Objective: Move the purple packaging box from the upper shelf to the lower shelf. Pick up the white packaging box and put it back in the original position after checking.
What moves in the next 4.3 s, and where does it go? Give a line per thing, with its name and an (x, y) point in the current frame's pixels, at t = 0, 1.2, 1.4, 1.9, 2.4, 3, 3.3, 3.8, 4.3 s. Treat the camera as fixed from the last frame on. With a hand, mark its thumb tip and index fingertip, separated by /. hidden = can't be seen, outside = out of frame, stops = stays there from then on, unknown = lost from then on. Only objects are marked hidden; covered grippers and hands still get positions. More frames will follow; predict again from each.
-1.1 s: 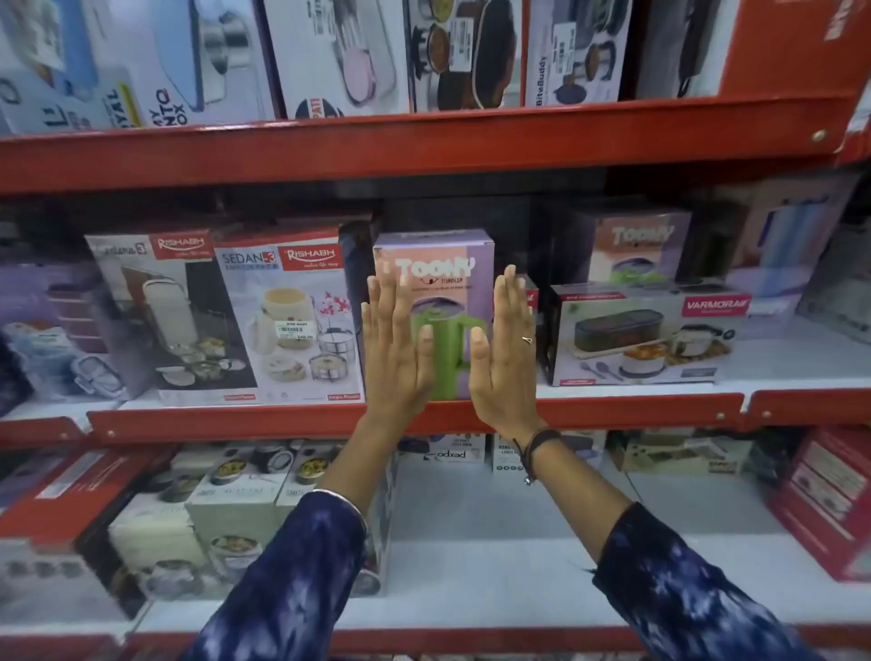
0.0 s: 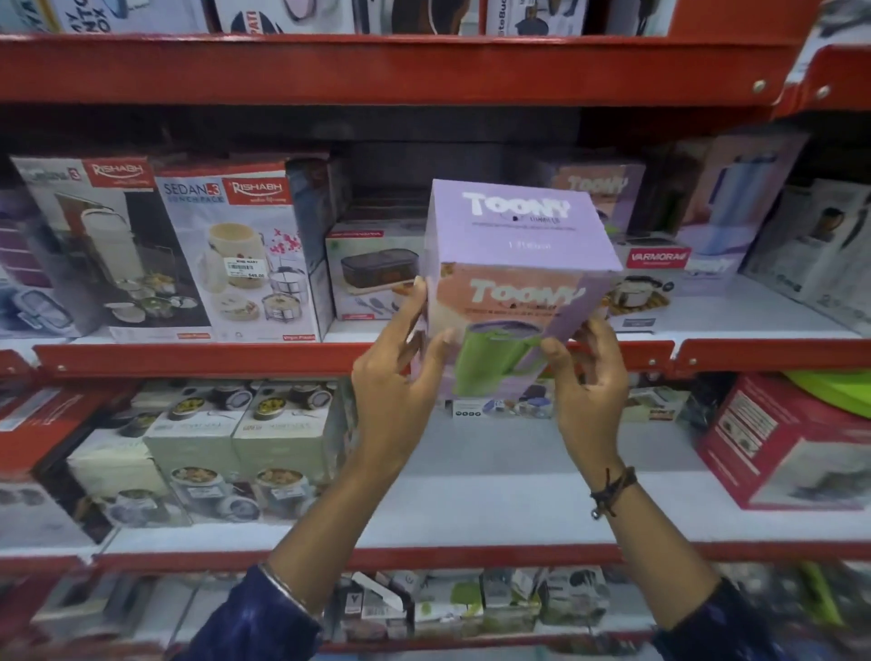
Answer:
purple Toony tumbler box: (506, 300) (499, 463) stops
white Varmora lunchbox carton: (642, 286) (642, 286) (642, 286) (612, 275) (628, 245) (530, 358) (505, 363) (427, 274) (407, 289)
left hand: (444, 330)/(419, 285) (470, 478)/(454, 450) (467, 456)/(457, 425) (517, 293)/(504, 274) (500, 281)/(492, 248) (420, 375)/(403, 347) (397, 383)/(380, 354) (370, 306)/(321, 261) (384, 318)/(338, 275)
right hand: (547, 337)/(568, 306) (528, 473)/(537, 446) (555, 451)/(561, 426) (657, 278)/(693, 265) (707, 276)/(705, 259) (614, 367)/(622, 341) (598, 368)/(610, 339) (507, 294)/(535, 256) (478, 306)/(511, 247)

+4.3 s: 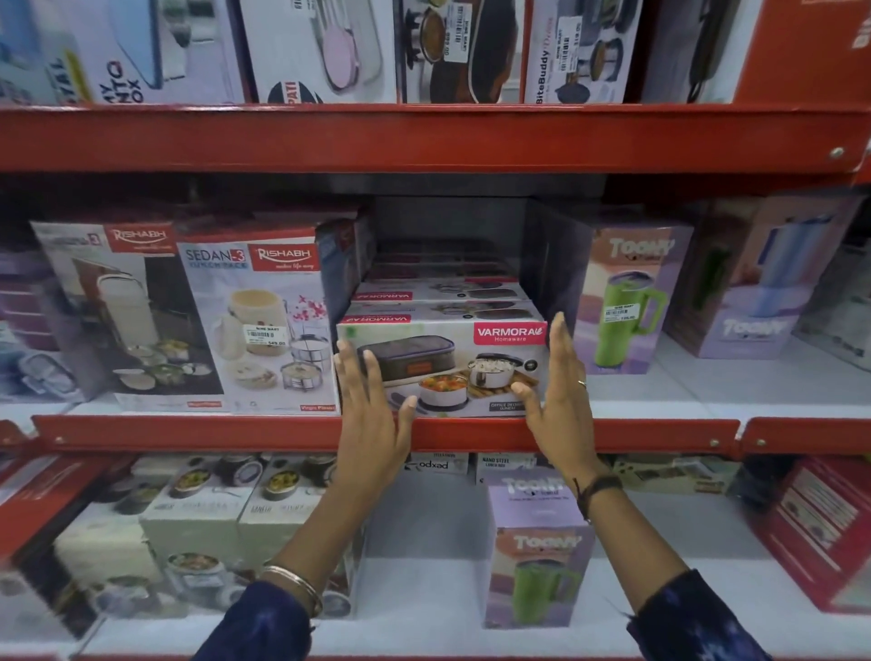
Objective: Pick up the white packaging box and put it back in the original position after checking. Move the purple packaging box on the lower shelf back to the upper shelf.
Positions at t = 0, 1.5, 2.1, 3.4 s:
purple Toony tumbler box: (535, 556) (566, 554) (577, 520) (655, 322)
left hand: (414, 391)/(365, 345) (539, 591)/(505, 543) (524, 504)/(509, 460) (609, 364)/(620, 298)
right hand: (517, 377)/(556, 317) (635, 563)/(613, 535) (655, 483)/(638, 459) (683, 334)/(730, 278)

